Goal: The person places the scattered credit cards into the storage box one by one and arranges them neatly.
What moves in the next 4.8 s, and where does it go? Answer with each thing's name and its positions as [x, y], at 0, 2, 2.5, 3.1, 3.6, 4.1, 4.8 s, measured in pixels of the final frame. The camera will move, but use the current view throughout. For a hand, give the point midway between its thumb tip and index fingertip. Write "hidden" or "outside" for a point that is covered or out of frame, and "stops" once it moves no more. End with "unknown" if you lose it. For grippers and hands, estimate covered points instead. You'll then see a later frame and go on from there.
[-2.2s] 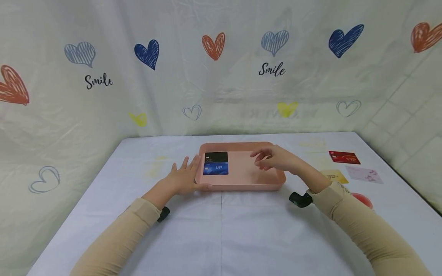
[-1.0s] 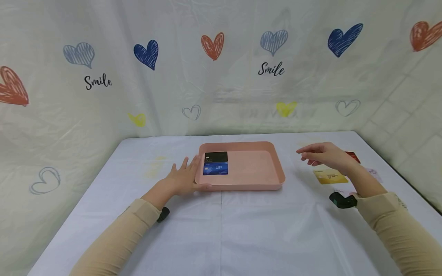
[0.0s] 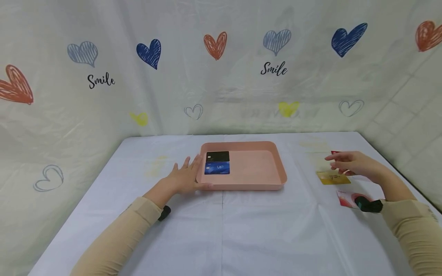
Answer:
gold VIP card: [334, 178] hidden hidden [333, 174] [332, 172] [331, 168] [326, 162]

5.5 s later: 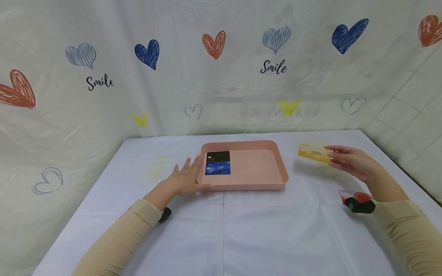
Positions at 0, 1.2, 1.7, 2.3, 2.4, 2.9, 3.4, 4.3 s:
gold VIP card: [315, 153] [284, 153] [272, 155] [258, 159] [254, 160] [241, 162] [231, 165] [220, 173]
right hand: [334, 152] [300, 149] [289, 149] [273, 154] [271, 155] [257, 156] [247, 160] [236, 168]

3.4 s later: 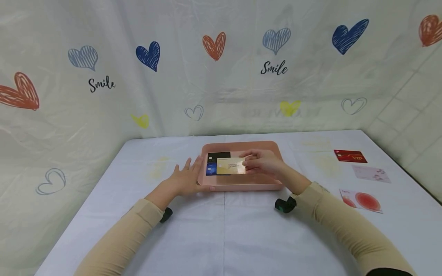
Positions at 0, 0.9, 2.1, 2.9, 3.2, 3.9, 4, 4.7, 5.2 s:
gold VIP card: [231, 166] [221, 174] [218, 178] stops
right hand: [248, 161] [236, 168] [232, 177] [234, 179] [235, 179] [235, 180] [235, 180] [243, 168] [262, 158]

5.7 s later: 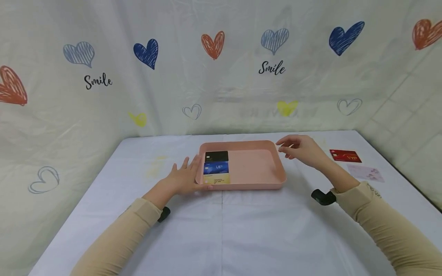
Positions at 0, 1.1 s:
right hand: [284, 148] [333, 141]

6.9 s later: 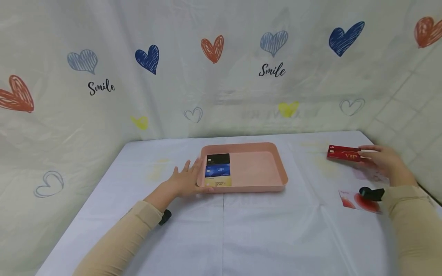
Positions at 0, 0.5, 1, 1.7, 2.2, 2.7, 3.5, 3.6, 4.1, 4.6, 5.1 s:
dark red VIP card: hidden hidden [322, 143] [311, 144] [295, 148] [278, 152] [256, 155] [254, 156] [245, 156] stops

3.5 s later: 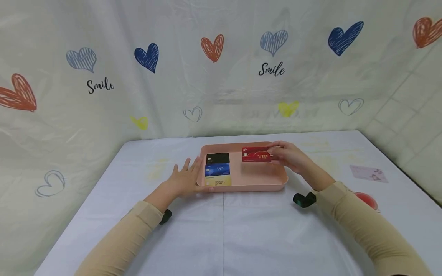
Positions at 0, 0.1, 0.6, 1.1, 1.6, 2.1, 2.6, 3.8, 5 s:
dark red VIP card: [256, 154] [254, 156] [245, 155] [239, 156] [242, 154] [243, 157] stops
right hand: [273, 149] [270, 150] [261, 149] [255, 149] [257, 147] [259, 150] [256, 153] [255, 159] [260, 155]

